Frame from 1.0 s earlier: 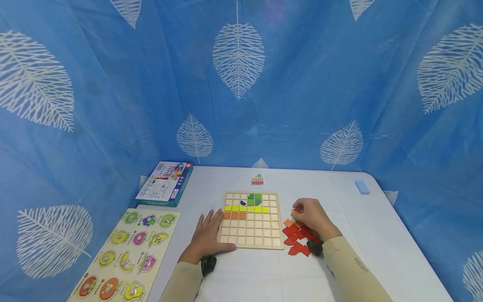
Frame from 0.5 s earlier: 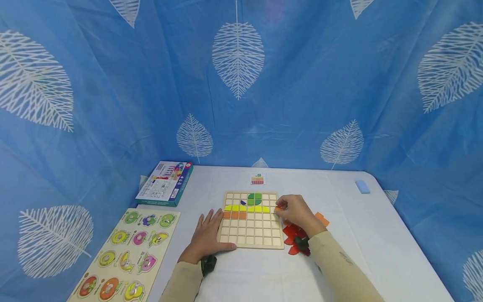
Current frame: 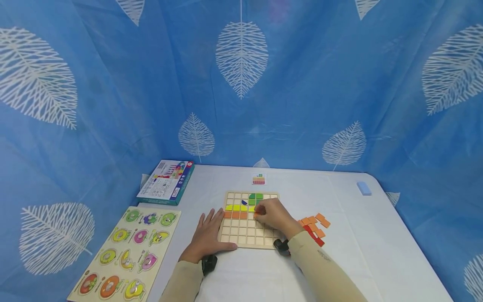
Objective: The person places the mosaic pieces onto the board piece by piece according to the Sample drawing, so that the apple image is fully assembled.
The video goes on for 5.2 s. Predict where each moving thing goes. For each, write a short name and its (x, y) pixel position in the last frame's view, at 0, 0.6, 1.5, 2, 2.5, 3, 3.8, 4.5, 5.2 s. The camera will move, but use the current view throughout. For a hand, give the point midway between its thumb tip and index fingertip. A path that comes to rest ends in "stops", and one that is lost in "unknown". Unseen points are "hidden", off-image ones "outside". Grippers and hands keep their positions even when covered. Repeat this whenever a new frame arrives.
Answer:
orange square tile: (289, 223) (289, 223) (289, 223) (288, 223) (290, 222) (290, 222) (281, 217) (260, 214) (260, 215)
right hand: (256, 216) (251, 217) (277, 212) (289, 224) (290, 224) (290, 225) (279, 219) (258, 219) (259, 220)

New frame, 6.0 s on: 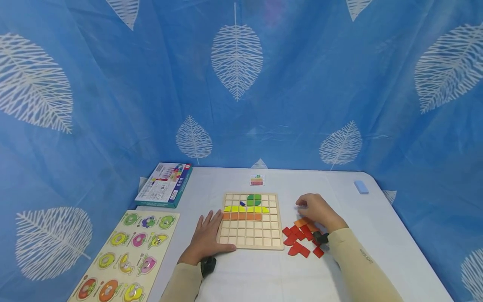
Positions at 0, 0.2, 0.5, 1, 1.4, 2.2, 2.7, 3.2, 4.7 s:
orange square tile: (304, 221) (304, 221) (304, 221) (302, 220) (299, 217) (269, 215) stops
right hand: (298, 211) (303, 217) (305, 222) (301, 222) (299, 220) (269, 219) (265, 219) (266, 219) (316, 220)

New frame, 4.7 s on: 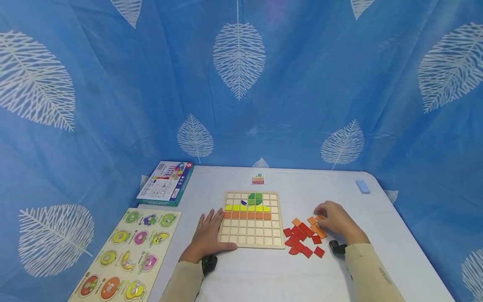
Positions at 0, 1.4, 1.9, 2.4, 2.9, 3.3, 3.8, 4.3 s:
orange square tile: (320, 218) (255, 219) (231, 220) (225, 221) stops
right hand: (318, 220) (254, 221) (230, 224) (224, 224) (241, 216) (279, 215) (295, 223) (296, 224)

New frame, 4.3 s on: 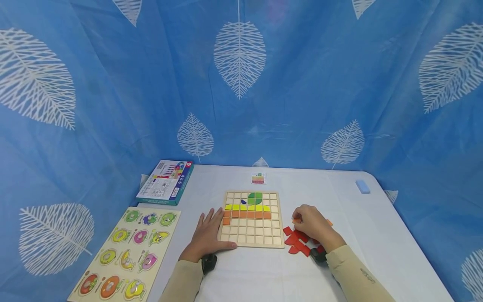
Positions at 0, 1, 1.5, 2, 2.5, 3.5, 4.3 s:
orange square tile: (297, 220) (263, 213) (239, 220) (234, 221) stops
right hand: (296, 223) (263, 217) (239, 224) (234, 226) (248, 218) (312, 221) (304, 217)

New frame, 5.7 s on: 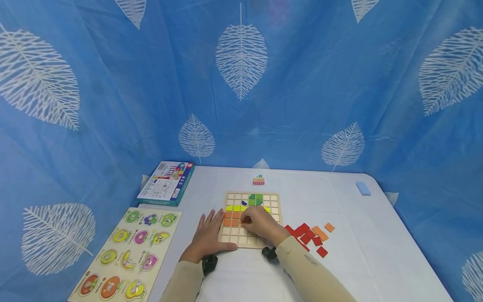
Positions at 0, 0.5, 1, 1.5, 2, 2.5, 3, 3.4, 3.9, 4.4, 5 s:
orange square tile: (330, 227) (330, 227) (330, 227) (330, 227) (329, 226) (308, 217) (278, 214) (260, 220) (253, 222) stops
right hand: (243, 225) (244, 225) (285, 212) (325, 221) (328, 228) (307, 220) (277, 217) (259, 222) (252, 224) (250, 225) (259, 222)

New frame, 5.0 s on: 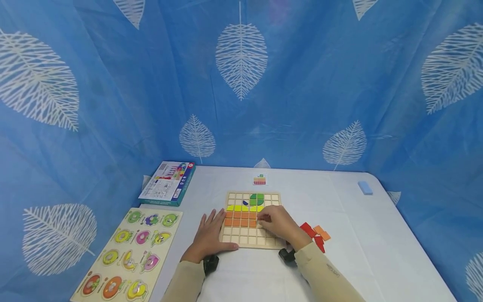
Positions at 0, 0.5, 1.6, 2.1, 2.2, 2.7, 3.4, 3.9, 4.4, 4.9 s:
orange square tile: (318, 230) hidden (316, 227) (292, 220) (286, 217) (265, 222) (260, 223) stops
right hand: (260, 222) (308, 223) (315, 226) (290, 220) (284, 221) (263, 226) (259, 228) (273, 224) (305, 222) (321, 231)

